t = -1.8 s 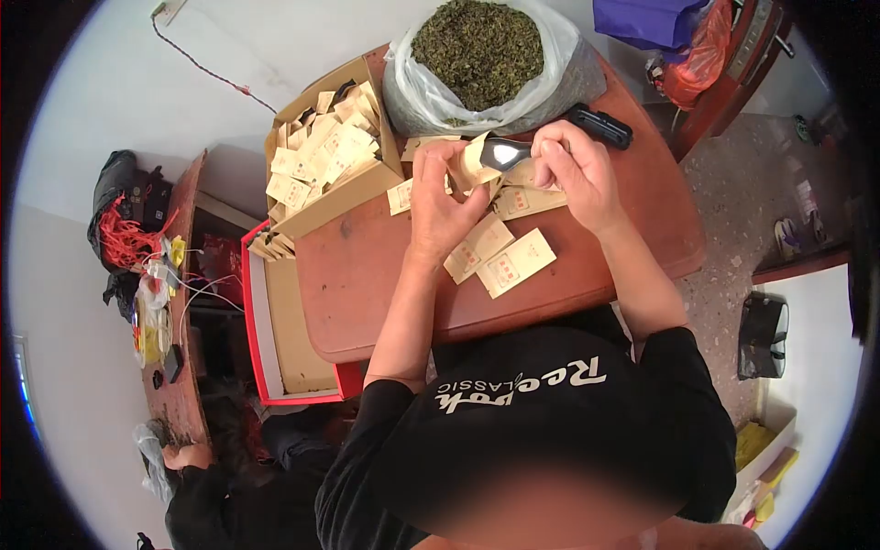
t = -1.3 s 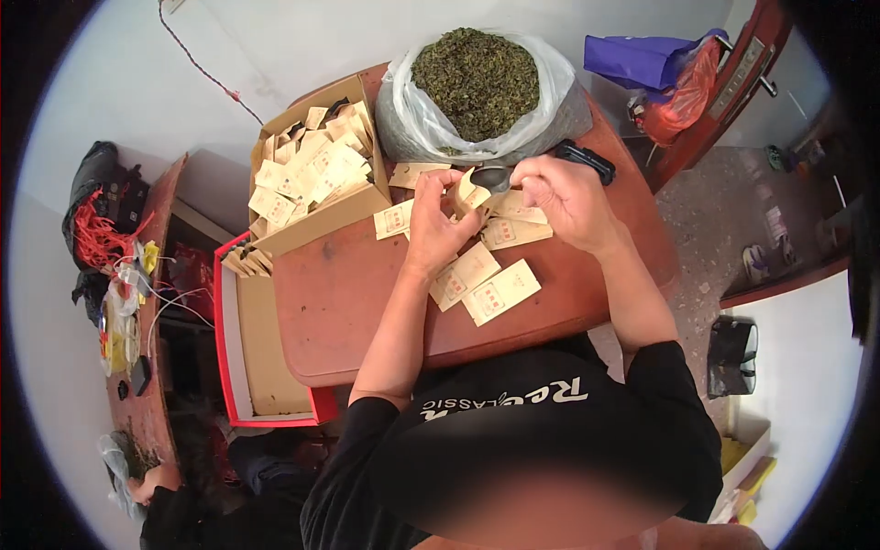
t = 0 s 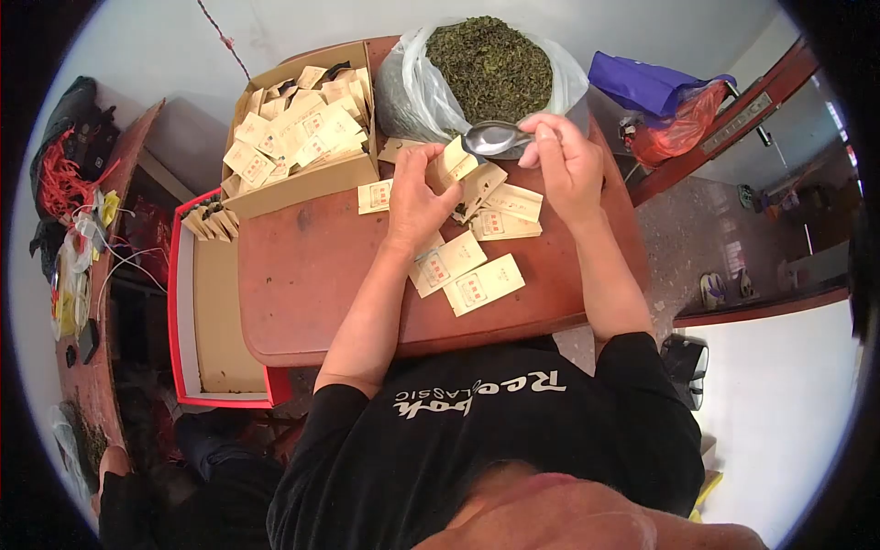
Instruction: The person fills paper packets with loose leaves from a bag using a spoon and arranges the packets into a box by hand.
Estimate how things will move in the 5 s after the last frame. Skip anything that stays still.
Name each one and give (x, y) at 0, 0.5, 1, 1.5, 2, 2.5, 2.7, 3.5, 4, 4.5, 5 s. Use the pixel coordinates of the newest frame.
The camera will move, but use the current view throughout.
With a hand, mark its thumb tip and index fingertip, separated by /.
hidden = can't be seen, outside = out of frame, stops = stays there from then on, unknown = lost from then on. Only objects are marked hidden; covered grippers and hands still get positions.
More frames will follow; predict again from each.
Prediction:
metal spoon: (505, 139) (495, 146) (497, 148) (531, 115) (508, 117) (516, 129) (509, 138) (474, 149) (524, 103) (508, 123) (520, 111)
right hand: (542, 128)/(527, 125) (523, 126)/(510, 135) (517, 126)/(511, 137) (547, 90)/(542, 101) (538, 101)/(525, 107) (547, 108)/(536, 116) (539, 112)/(527, 123) (489, 171)/(484, 160) (550, 94)/(542, 94) (526, 99)/(517, 104) (557, 91)/(546, 96)

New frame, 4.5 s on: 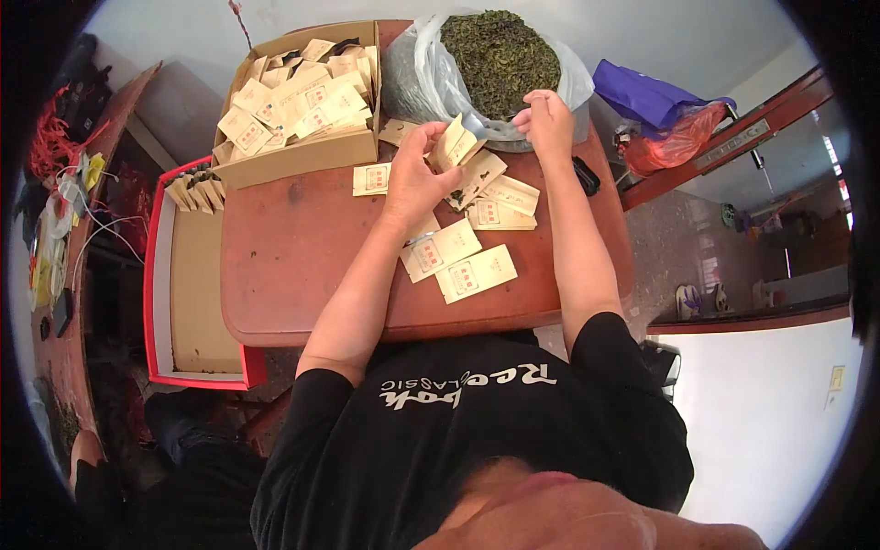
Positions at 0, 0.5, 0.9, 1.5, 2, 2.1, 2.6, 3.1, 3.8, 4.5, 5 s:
metal spoon: (514, 117) (529, 107) (507, 122) (495, 128) (532, 108) (519, 114) (511, 105) (495, 128) (519, 114) (576, 169) (571, 173)
tan paper packet: (455, 146) (457, 146) (454, 147) (457, 147) (449, 143) (450, 142) (453, 144) (454, 144) (447, 138) (165, 233) (182, 197)
left hand: (459, 169)/(444, 128) (461, 170)/(444, 128) (462, 171)/(446, 131) (461, 172)/(445, 130) (460, 166)/(440, 126) (459, 165)/(440, 125) (462, 167)/(441, 126) (463, 168)/(440, 124) (453, 162)/(432, 120) (185, 233)/(170, 230) (198, 199)/(186, 197)
right hand: (536, 95)/(525, 99) (568, 92)/(556, 95) (548, 101)/(535, 107) (512, 119)/(510, 117) (557, 90)/(551, 97) (542, 95)/(537, 105) (551, 98)/(539, 103) (532, 104)/(522, 116) (562, 130)/(552, 122) (610, 181)/(598, 179) (603, 182)/(591, 182)

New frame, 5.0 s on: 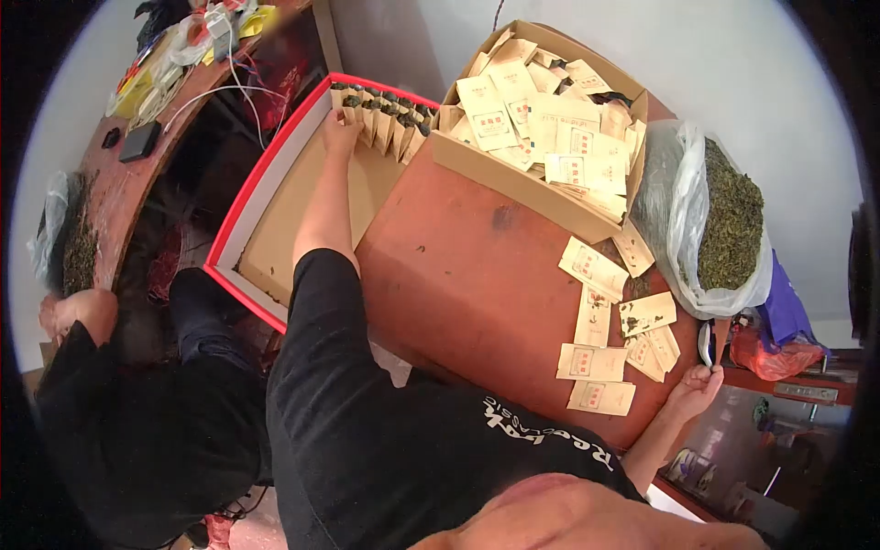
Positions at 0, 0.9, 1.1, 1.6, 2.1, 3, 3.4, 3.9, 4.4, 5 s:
metal spoon: (705, 349) (704, 343) (703, 345) (704, 347) (692, 353) (694, 329) (710, 344) (709, 342) (710, 346) (719, 345)
tan paper packet: (349, 113) (349, 111) (372, 121) (372, 121) (372, 121) hidden hidden hidden hidden hidden
tan paper packet: (594, 268) (594, 268) (594, 268) (616, 287) (605, 272) (660, 303) (653, 304) (654, 304) (654, 304) (660, 311)
left hand: (361, 122)/(348, 111) (352, 130)/(345, 119) (345, 128)/(335, 115) (594, 302)/(618, 284) (594, 291)/(605, 265) (649, 321)/(675, 296) (654, 318)/(673, 290) (656, 328)/(669, 287) (651, 325)/(669, 287) (653, 332)/(671, 295)
right hand: (720, 373)/(712, 367) (712, 363)/(711, 359) (718, 368)/(714, 361) (721, 374)/(714, 368) (711, 369)/(701, 364) (711, 337)/(695, 335) (723, 363)/(710, 354) (707, 369)/(707, 358) (722, 363)/(714, 353) (738, 361)/(732, 346)

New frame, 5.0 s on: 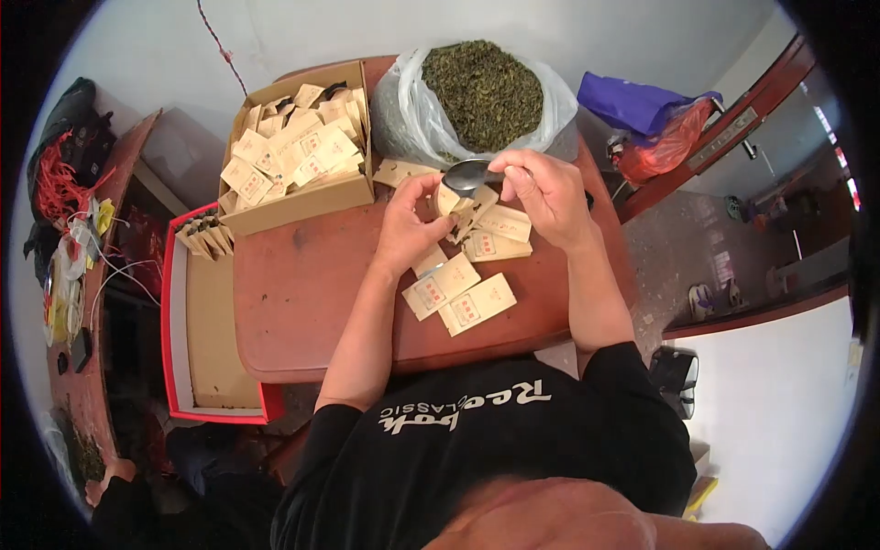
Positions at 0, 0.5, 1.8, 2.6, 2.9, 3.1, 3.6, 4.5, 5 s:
metal spoon: (476, 175) (480, 43) (502, 124) (477, 155) (453, 170) (465, 167) (499, 145) (487, 151) (448, 168)
tan paper packet: (451, 201) (448, 191) (443, 181) stops
left hand: (455, 220)/(444, 182) (449, 213)/(436, 178) (444, 203)/(422, 171) stops
right hand: (512, 168)/(498, 164) (499, 49)/(490, 40) (537, 113)/(523, 114) (509, 129)/(495, 136) (471, 174)/(468, 166) (490, 160)/(485, 154) (512, 122)/(505, 132) (533, 125)/(520, 135) (471, 174)/(465, 165)

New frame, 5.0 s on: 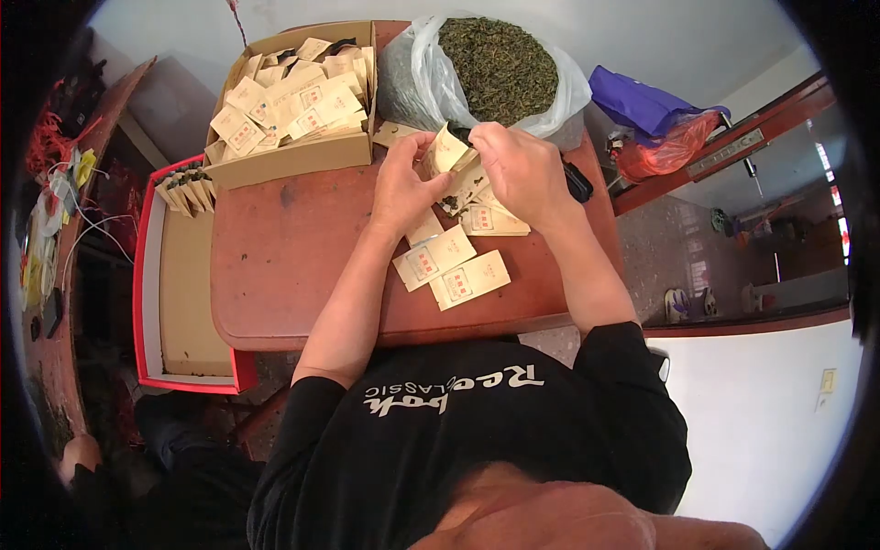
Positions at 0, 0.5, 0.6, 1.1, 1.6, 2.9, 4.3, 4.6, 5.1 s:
metal spoon: (463, 133) (530, 112) (512, 113) (506, 109) (493, 123) (563, 169) (556, 179) (552, 178) (540, 175)
tan paper packet: (447, 153) (444, 154) (445, 154) (443, 152) (446, 151) (290, 176) (169, 204) stops
left hand: (448, 175)/(432, 140) (447, 173)/(431, 140) (448, 174)/(432, 140) (447, 173)/(429, 139) (447, 174)/(430, 138) (288, 202)/(257, 172) (167, 198)/(155, 194) (248, 240)/(236, 197) (650, 472)/(681, 458)
right hand: (487, 143)/(481, 133) (550, 93)/(546, 96) (536, 96)/(528, 100) (550, 102)/(537, 103) (541, 104)/(528, 111) (601, 178)/(592, 170) (589, 184)/(578, 179) (585, 179)/(575, 174) (575, 176)/(562, 173)

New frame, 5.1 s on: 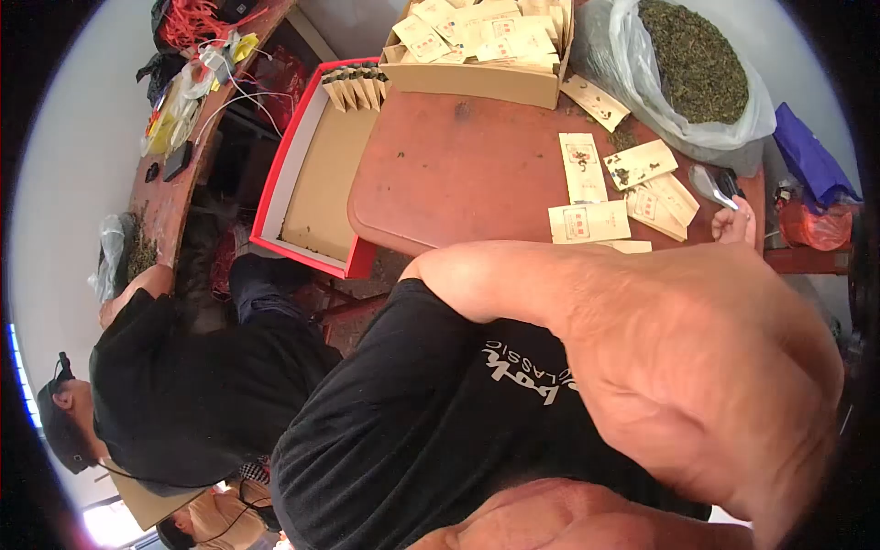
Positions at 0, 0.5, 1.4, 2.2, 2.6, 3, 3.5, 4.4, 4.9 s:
metal spoon: (711, 188) (709, 188) (710, 190) (726, 187) (696, 143) (671, 137) (674, 139) (721, 117) (697, 114)
tan paper packet: (595, 102) (595, 102) (611, 118) (628, 124) (629, 128) (632, 130) (638, 136) (634, 130) (633, 122)
left hand: (706, 535)/(728, 539) (741, 523)/(762, 515) (602, 115)/(617, 104) (621, 138)/(625, 100) (625, 146)/(628, 107) (625, 150)/(627, 109) (624, 150)/(627, 117) (624, 148)/(625, 118) (623, 142)/(622, 110)
right hand: (742, 205)/(732, 196) (740, 202)/(731, 193) (739, 203)/(728, 194) (760, 214)/(749, 201) (724, 156)/(718, 146) (707, 135)/(690, 134) (695, 138)/(683, 137) (757, 111)/(743, 111) (720, 107)/(706, 107)

